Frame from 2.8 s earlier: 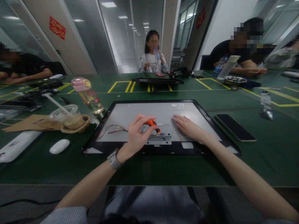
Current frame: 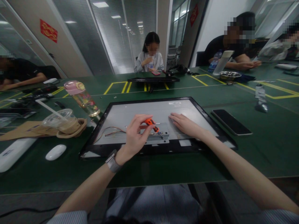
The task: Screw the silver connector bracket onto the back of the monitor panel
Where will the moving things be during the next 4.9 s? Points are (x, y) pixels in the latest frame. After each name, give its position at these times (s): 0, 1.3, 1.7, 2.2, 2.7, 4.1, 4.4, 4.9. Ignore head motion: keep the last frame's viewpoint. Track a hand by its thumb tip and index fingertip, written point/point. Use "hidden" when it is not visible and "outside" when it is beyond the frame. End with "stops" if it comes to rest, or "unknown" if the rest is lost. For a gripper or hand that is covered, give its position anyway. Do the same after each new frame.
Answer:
orange and black screwdriver: (154, 128) (164, 123) (162, 122) (163, 121) (156, 122) stops
left hand: (152, 126)/(152, 117) (169, 117)/(173, 114) (165, 113)/(171, 113) (162, 113)/(174, 108) (153, 115)/(160, 107) (155, 117)/(160, 111) (158, 119)/(161, 111) (156, 117)/(159, 110)

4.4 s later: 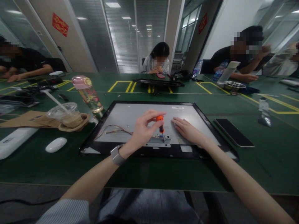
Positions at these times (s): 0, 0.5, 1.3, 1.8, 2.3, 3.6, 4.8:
left hand: (163, 122)/(167, 115) (161, 119)/(165, 113) (158, 117)/(166, 109) (157, 118)/(164, 108) (161, 120)/(162, 114) (167, 126)/(170, 116) (161, 122)/(167, 114)

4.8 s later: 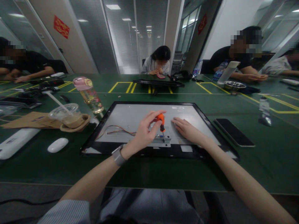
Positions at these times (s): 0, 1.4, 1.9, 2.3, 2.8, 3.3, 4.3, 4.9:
orange and black screwdriver: (162, 126) (145, 122) (146, 123) (147, 126) (144, 127) (147, 129) (144, 124) (143, 124)
left hand: (161, 122)/(167, 114) (149, 116)/(145, 109) (151, 117)/(148, 111) (147, 121)/(149, 113) (143, 118)/(146, 115) (144, 120)/(153, 117) (141, 114)/(149, 113) (142, 110)/(145, 112)

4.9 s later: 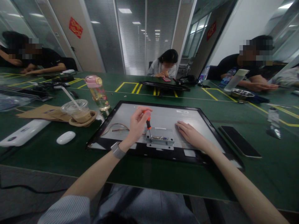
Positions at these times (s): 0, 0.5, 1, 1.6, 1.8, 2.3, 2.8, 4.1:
left hand: (149, 110)/(152, 113) (148, 111)/(154, 110) (151, 115)/(157, 116) (148, 115)/(157, 113) (150, 116)/(156, 112) (153, 116)/(157, 117) (151, 114)/(152, 117) (146, 114)/(153, 116)

